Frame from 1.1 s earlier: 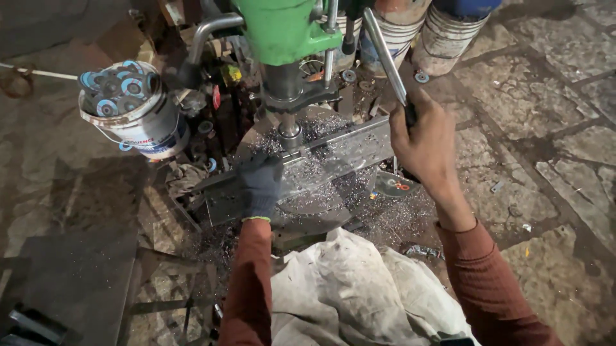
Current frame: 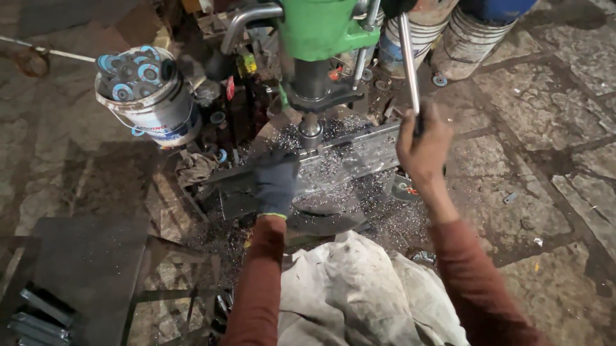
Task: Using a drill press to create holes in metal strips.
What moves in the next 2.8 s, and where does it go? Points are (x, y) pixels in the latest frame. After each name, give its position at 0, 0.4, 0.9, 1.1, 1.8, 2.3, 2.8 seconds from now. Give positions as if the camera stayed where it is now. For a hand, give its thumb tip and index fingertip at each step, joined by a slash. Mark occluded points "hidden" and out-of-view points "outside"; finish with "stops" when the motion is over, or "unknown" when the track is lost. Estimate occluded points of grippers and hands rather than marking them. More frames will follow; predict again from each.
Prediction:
drill press feed lever: (410, 67) (391, 50) (391, 49) (389, 50) (418, 66) (446, 31) (447, 33)
short metal strip: (305, 156) (305, 158) (305, 159) (305, 159) (302, 154) (298, 158) (294, 162)
left hand: (295, 166)/(295, 157) (293, 168)/(293, 161) (293, 170)/(295, 163) (293, 174)/(296, 161) (286, 165)/(288, 161) (285, 167)/(276, 156) (268, 164)/(266, 162)
right hand: (408, 108)/(411, 112) (379, 79)/(381, 78) (375, 73)/(383, 65) (375, 67)/(382, 56) (419, 116)/(429, 115) (476, 58)/(492, 48) (484, 61)/(492, 62)

